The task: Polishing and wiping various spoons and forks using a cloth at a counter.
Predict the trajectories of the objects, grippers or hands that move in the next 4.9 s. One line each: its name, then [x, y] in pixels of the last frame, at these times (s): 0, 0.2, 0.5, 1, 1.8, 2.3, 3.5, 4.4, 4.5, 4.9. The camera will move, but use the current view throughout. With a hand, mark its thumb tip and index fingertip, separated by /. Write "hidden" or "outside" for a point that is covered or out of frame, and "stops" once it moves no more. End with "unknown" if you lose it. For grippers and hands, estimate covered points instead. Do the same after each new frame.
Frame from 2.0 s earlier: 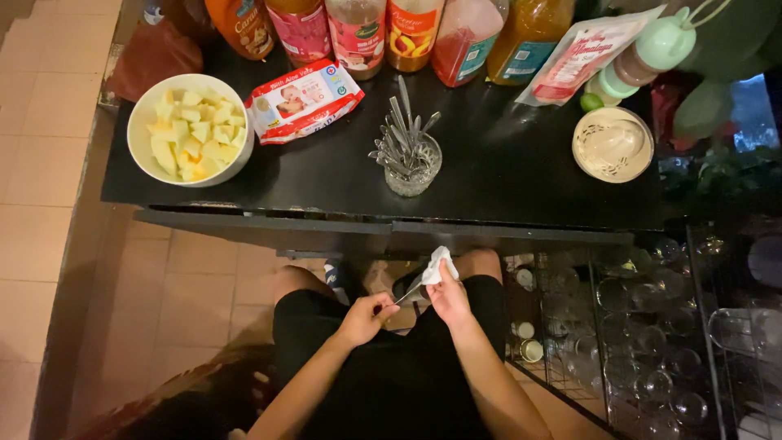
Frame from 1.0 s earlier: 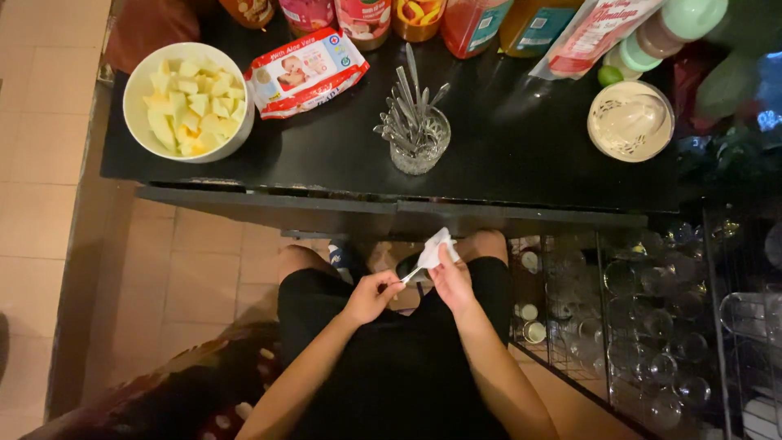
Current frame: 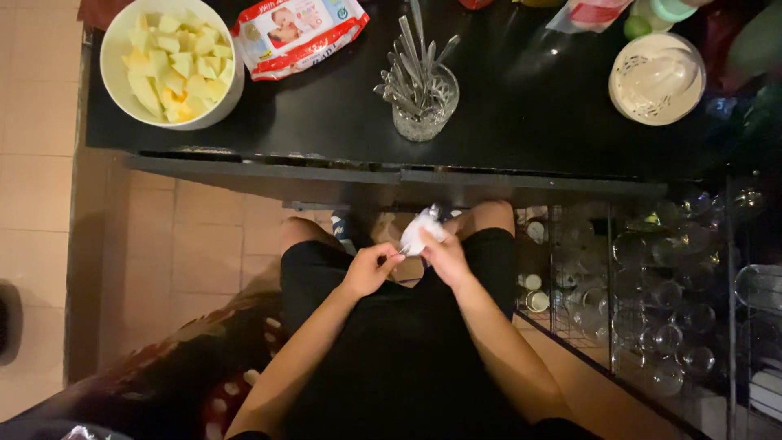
white wiping cloth: [420, 231] [446, 218] [440, 219] [447, 217] [437, 214] [429, 217] [423, 217] [429, 214] [442, 214] [448, 208]
long slender metal spoon: [414, 242] [418, 240] [413, 242] [416, 245] [415, 242] [410, 241] [409, 243] [413, 239] [416, 238] [388, 210]
left hand: [402, 258]/[396, 261] [402, 261]/[396, 266] [402, 261]/[395, 264] [404, 263]/[396, 264] [403, 258]/[397, 260] [392, 247]/[401, 260] [400, 255]/[407, 254] [401, 254]/[403, 254] [403, 254]/[404, 255] [369, 238]/[374, 239]
right hand: [422, 232]/[417, 228] [450, 217]/[445, 212] [441, 219]/[436, 213] [449, 217]/[447, 209] [444, 216]/[438, 210] [440, 218]/[430, 209] [427, 227]/[424, 212] [434, 215]/[428, 214] [438, 216]/[437, 211] [457, 211]/[445, 210]

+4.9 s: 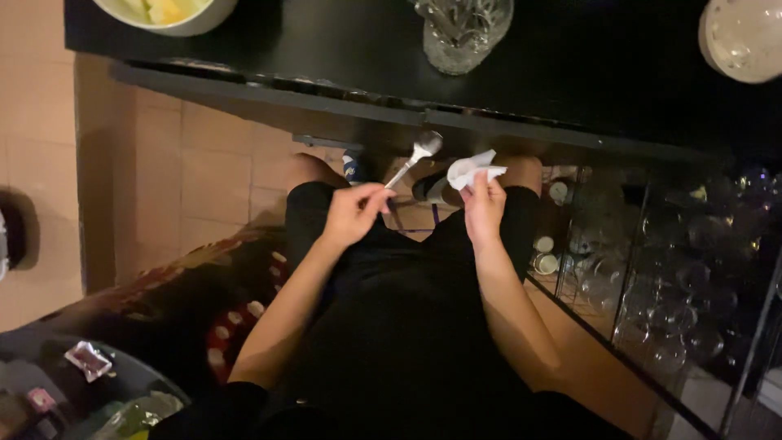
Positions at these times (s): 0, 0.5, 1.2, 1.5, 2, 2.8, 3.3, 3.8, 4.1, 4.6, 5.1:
white wiping cloth: [473, 169] [458, 175] [455, 177] [454, 179] [450, 178] [459, 178] [456, 168] [470, 184] [451, 183] [469, 181] [466, 174]
long slender metal spoon: [408, 164] [338, 37] [388, 56] stops
metal spoon: hidden hidden hidden hidden [377, 11] [428, 198] [426, 195] [433, 202] [433, 195] [434, 198] [438, 190]
left hand: [384, 193]/[389, 194] [337, 74]/[332, 81] [412, 3]/[398, 5] outside [321, 9]/[336, 6] [403, 212]/[408, 209] [409, 212]/[418, 208] [412, 220]/[422, 215] [409, 221]/[421, 215] [409, 217]/[417, 214] [413, 212]/[421, 210]
right hand: [482, 173]/[470, 170] [471, 176]/[457, 175] [467, 176]/[454, 176] [465, 177]/[452, 179] [469, 179]/[450, 175] [456, 181]/[453, 178] [476, 180]/[454, 167] [462, 182]/[461, 177] [450, 188]/[454, 174] [460, 182]/[466, 172] [459, 180]/[458, 170]

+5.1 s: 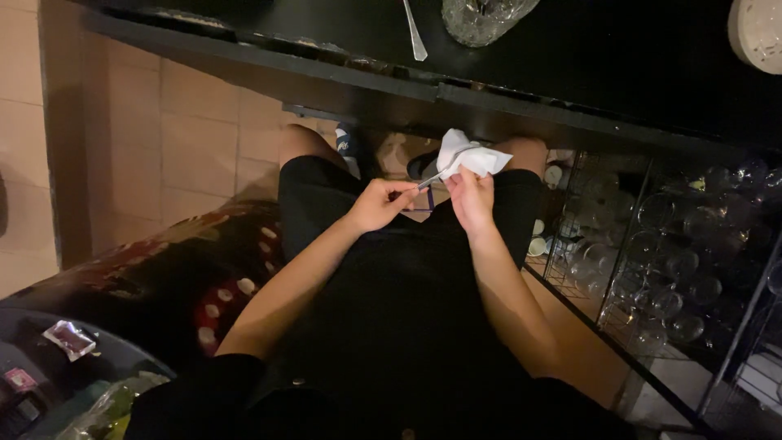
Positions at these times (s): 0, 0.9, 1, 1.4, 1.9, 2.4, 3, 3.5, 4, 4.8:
white wiping cloth: [470, 156] [444, 162] [449, 164] [470, 155] [459, 158] [476, 155] [475, 156] [435, 168] [481, 155] [419, 187]
metal spoon: [442, 171] [443, 171] [446, 171] [443, 177] [437, 175] [443, 178] [444, 176] [449, 155] [447, 174] [419, 164]
left hand: [415, 193]/[424, 191] [416, 194]/[425, 187] [421, 196]/[428, 187] [419, 190]/[427, 179] [419, 189]/[425, 179] [421, 194]/[426, 187] [422, 191]/[429, 184] [419, 188]/[424, 180] [422, 193]/[427, 186] [417, 154]/[416, 152]
right hand: [463, 163]/[463, 153] [441, 172]/[433, 171] [455, 167]/[447, 165] [475, 159]/[473, 151] [460, 161]/[456, 153] [467, 162]/[475, 147] [474, 158]/[470, 155] [442, 169]/[437, 161] [477, 157]/[475, 152] [426, 188]/[420, 182]

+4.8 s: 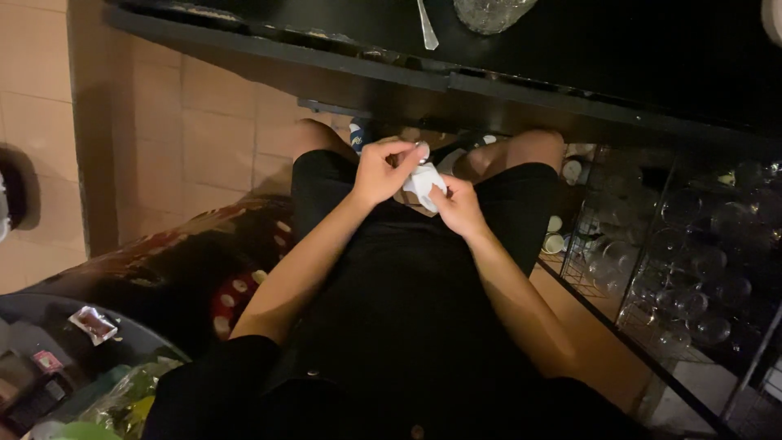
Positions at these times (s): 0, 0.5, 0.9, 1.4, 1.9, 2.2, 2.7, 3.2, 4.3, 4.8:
white wiping cloth: [424, 185] [430, 179] [464, 157] [488, 149] [485, 158] [469, 95] [455, 126] [467, 157] [466, 159] [454, 133]
metal spoon: [423, 161] [422, 152] [437, 166] [452, 173] [431, 160] [409, 112] [355, 15] [396, 1] stops
small metal fork: hidden hidden hidden hidden hidden hidden hidden hidden outside [429, 137]
left hand: [420, 152]/[419, 149] [419, 139]/[419, 137] [431, 174]/[429, 164] [431, 190]/[431, 204] [393, 174]/[394, 189] [365, 134]/[376, 160] [346, 75]/[375, 86] outside/[395, 11] outside [403, 149]/[404, 153]
right hand: [431, 186]/[425, 180] [433, 182]/[428, 180] [461, 161]/[459, 148] [489, 153]/[489, 146] [492, 156]/[489, 146] [517, 132]/[484, 112] [483, 142]/[470, 135] [484, 157]/[471, 151] [478, 155]/[468, 151] [474, 149]/[453, 138]

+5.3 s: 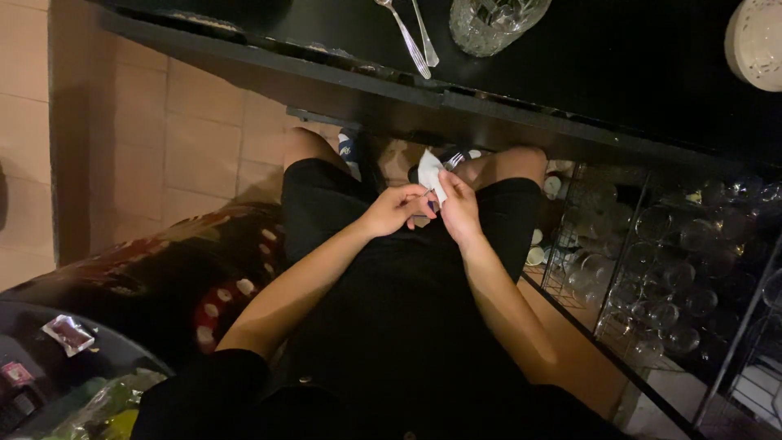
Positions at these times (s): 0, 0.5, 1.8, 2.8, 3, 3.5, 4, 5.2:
white wiping cloth: [431, 175] [449, 156] [449, 164] [449, 161] [472, 160] [467, 162] [425, 170] [424, 173]
left hand: [425, 201]/[434, 199] [423, 196]/[435, 196] [425, 197]/[437, 194] [425, 196]/[436, 195] [425, 197]/[435, 196] [422, 195]/[432, 197] [416, 189]/[425, 187] [418, 186]/[422, 191]
right hand: [444, 173]/[438, 175] [456, 170]/[452, 159] [463, 166]/[455, 161] [463, 166]/[456, 161] [468, 166]/[472, 155] [472, 164]/[475, 156] [447, 176]/[431, 166] [430, 180]/[432, 158]

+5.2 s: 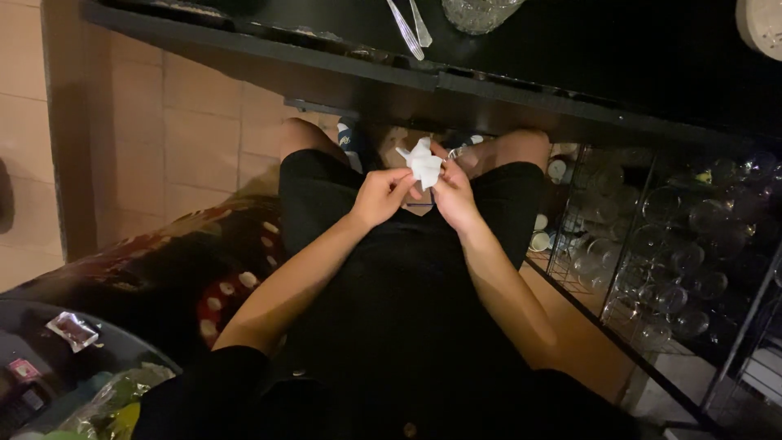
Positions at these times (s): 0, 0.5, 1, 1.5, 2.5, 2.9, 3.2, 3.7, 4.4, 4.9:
white wiping cloth: [422, 163] [468, 145] [455, 145] [466, 145] [418, 161] [441, 161] [468, 147] [457, 157] [450, 157] [456, 162]
small metal fork: [437, 164] [429, 163] [431, 170] [433, 166] [443, 155] [435, 173] [429, 162] [356, 52] [374, 37] [394, 20]
left hand: [414, 176]/[419, 181] [411, 173]/[417, 177] [419, 181]/[422, 181] [417, 178]/[421, 182] [415, 173]/[418, 176] [424, 185]/[426, 181] [412, 171]/[414, 165] [340, 86]/[362, 83] outside outside
right hand: [427, 170]/[429, 146] [472, 152]/[476, 134] [455, 159]/[456, 145] [458, 156]/[456, 152] [427, 171]/[420, 164] [449, 159]/[441, 158] [470, 155]/[470, 148] [471, 163]/[468, 146] [452, 159]/[449, 153] [464, 155]/[457, 151]

